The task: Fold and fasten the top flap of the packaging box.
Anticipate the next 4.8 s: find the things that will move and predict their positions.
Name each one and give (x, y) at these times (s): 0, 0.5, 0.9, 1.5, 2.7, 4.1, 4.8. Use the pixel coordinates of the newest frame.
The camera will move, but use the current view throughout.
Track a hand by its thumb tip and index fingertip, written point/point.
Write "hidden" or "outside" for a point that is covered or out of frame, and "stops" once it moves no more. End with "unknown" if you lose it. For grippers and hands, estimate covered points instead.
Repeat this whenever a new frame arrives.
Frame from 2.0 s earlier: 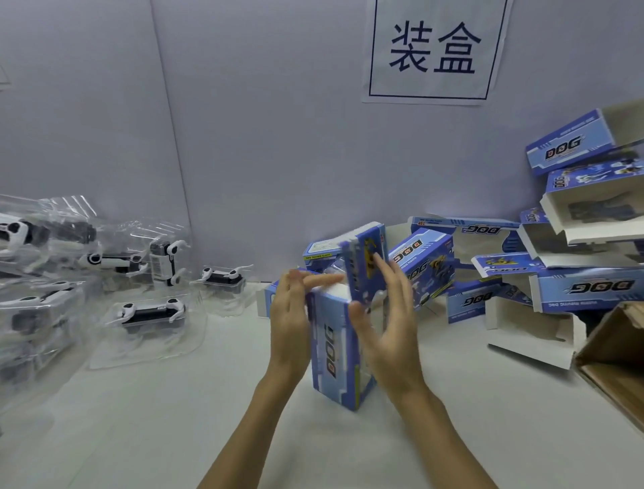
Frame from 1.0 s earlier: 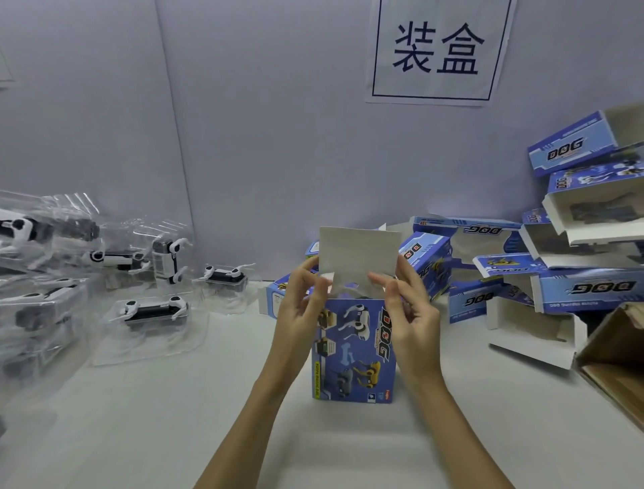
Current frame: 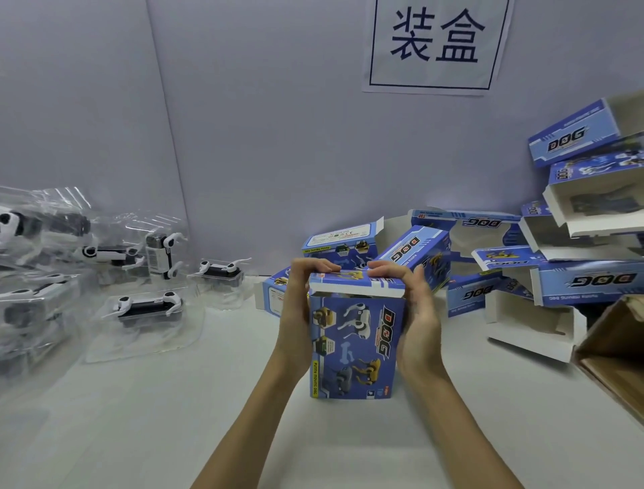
blue DOG toy box: (355, 338) (353, 339) (342, 331) (328, 309) (317, 311) (312, 313) (307, 316)
left hand: (308, 261)/(326, 269) (336, 284)/(336, 276) (325, 275)/(312, 269) (383, 332)/(329, 241) (373, 339)/(337, 254) (364, 326)/(335, 254) (361, 321)/(331, 265)
right hand: (407, 272)/(374, 275) (384, 282)/(363, 276) (361, 284)/(362, 263) (387, 271)/(377, 249) (358, 287)/(349, 253) (360, 290)/(350, 256) (342, 296)/(341, 266)

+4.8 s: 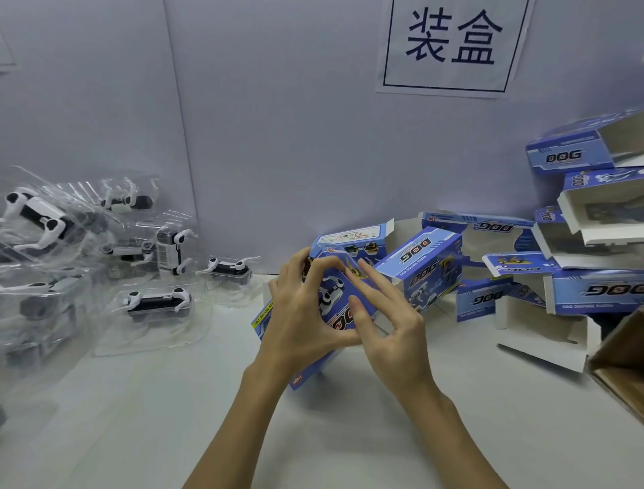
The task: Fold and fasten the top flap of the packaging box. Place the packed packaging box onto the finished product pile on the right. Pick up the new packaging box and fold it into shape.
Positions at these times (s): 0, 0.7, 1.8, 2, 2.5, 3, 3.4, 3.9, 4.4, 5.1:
blue DOG toy box: (317, 318) (347, 321) (337, 272) (344, 272) (336, 288) outside hidden hidden hidden hidden
blue DOG toy box: (421, 268) (421, 268) (421, 268) (421, 268) (421, 268) (421, 268) (421, 268) (436, 264) (419, 274) (396, 333)
left hand: (372, 324)/(343, 266) (358, 330)/(347, 258) (290, 258)/(310, 255) (292, 258)/(314, 253) (290, 261)/(313, 261) (268, 262)/(306, 275) (299, 269)/(329, 291) (351, 324)/(346, 284) (355, 283)/(332, 238) (372, 315)/(348, 259)
right hand: (353, 298)/(353, 268) (409, 270)/(388, 258) (394, 271)/(391, 254) (405, 270)/(386, 270) (388, 289)/(395, 268) (638, 259)/outside (500, 274)/(498, 282) (422, 287)/(435, 251) (448, 255)/(459, 294) (408, 287)/(415, 264)

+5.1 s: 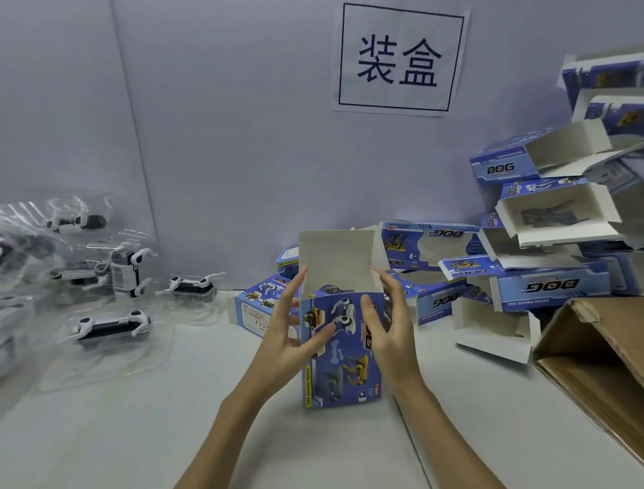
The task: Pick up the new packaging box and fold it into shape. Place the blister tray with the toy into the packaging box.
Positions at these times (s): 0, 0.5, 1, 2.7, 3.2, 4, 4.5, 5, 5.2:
blue DOG toy box: (342, 343) (332, 336) (340, 360) hidden hidden (287, 373) (279, 379) (272, 388) (271, 393)
clear blister tray with toy dog: (109, 339) (109, 339) (109, 339) (109, 339) (171, 352) (315, 222) (340, 251) (350, 259) (352, 258)
left hand: (333, 325)/(308, 272) (315, 298)/(300, 262) (329, 297)/(323, 289) unknown
right hand: (366, 296)/(371, 273) (351, 295)/(381, 256) (370, 286)/(332, 297) (162, 343)/(152, 317) (200, 335)/(230, 332) (353, 224)/(360, 236) (370, 262)/(372, 270) (368, 259)/(363, 259) (370, 255)/(362, 252)

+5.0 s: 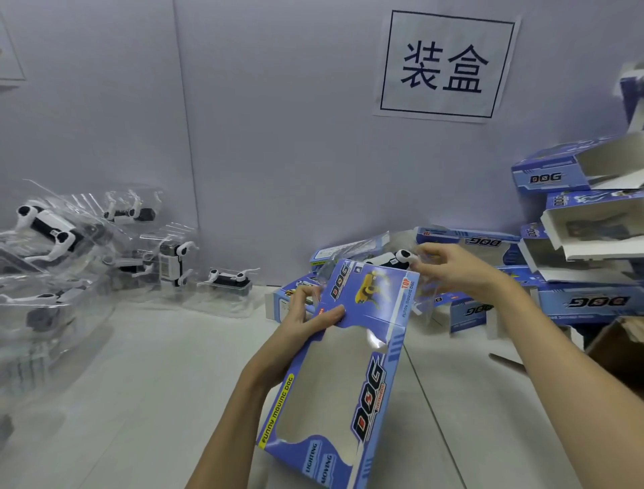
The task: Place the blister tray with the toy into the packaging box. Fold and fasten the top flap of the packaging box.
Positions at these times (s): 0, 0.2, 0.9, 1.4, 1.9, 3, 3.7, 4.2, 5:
blue DOG toy box: (340, 378) (338, 382) (324, 368) (326, 371) (339, 357) (353, 344) (350, 344) (348, 345) (355, 348)
clear blister tray with toy dog: (390, 262) (392, 262) (354, 248) (353, 249) (349, 233) (348, 214) (345, 213) (340, 344) (348, 366)
left hand: (346, 306)/(324, 301) (346, 308)/(327, 305) (328, 302)/(316, 287) (327, 302)/(318, 284) (326, 292)/(313, 276) (330, 278)/(317, 246) (335, 280)/(312, 242) (326, 276)/(308, 267) (345, 288)/(338, 280)
right hand: (407, 263)/(402, 263) (409, 259)/(401, 257) (385, 237)/(373, 243) (376, 297)/(368, 301) (372, 280)/(378, 287) (379, 285)/(395, 262) (374, 295)/(377, 275) (372, 295)/(388, 277) (370, 293)/(372, 288)

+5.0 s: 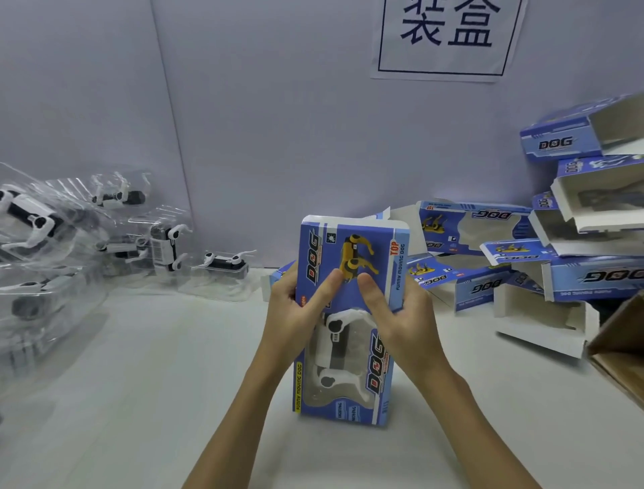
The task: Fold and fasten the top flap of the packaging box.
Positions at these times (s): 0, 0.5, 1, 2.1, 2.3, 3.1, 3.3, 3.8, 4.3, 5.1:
blue DOG toy box: (348, 331) (352, 320) (360, 329) (373, 320) (373, 322) (373, 320) (373, 318) (357, 308) (338, 311) (335, 311)
left hand: (337, 266)/(330, 258) (347, 265)/(342, 251) (342, 269)/(337, 242) (364, 288)/(357, 259) (354, 266)/(358, 276) (357, 264)/(351, 261) (350, 271)/(351, 254) (414, 318)/(336, 248) (388, 351)/(356, 249) (395, 349)/(354, 252)
right hand: (363, 271)/(367, 266) (364, 270)/(378, 242) (376, 286)/(391, 234) (421, 261)/(403, 257) (406, 257)/(402, 275) (394, 270)/(401, 270) (401, 264)/(395, 256) (391, 262)/(400, 260) (384, 272)/(373, 238) (379, 276)/(368, 244)

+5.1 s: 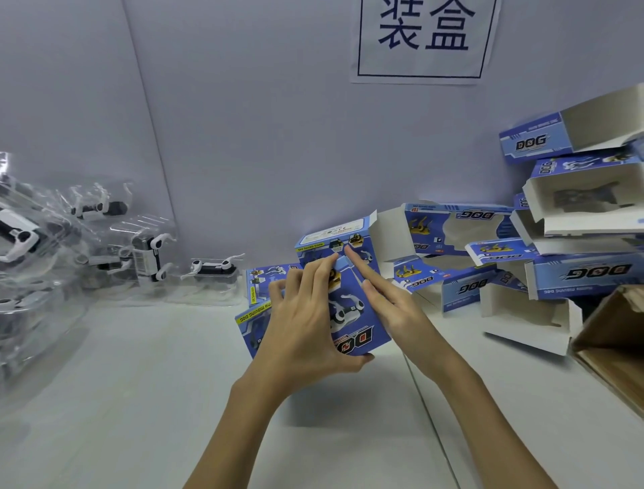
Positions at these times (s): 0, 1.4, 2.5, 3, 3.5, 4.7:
blue DOG toy box: (317, 319) (303, 319) (295, 324) (293, 329) (301, 320) (367, 298)
left hand: (378, 355)/(335, 258) (359, 330)/(309, 252) (356, 334)/(360, 297) (358, 332)/(337, 256) (359, 326)/(338, 260) (312, 286)/(297, 281)
right hand: (360, 282)/(349, 249) (341, 293)/(339, 253) (361, 280)/(330, 260) (331, 298)/(324, 256) (342, 292)/(336, 257) (401, 270)/(401, 292)

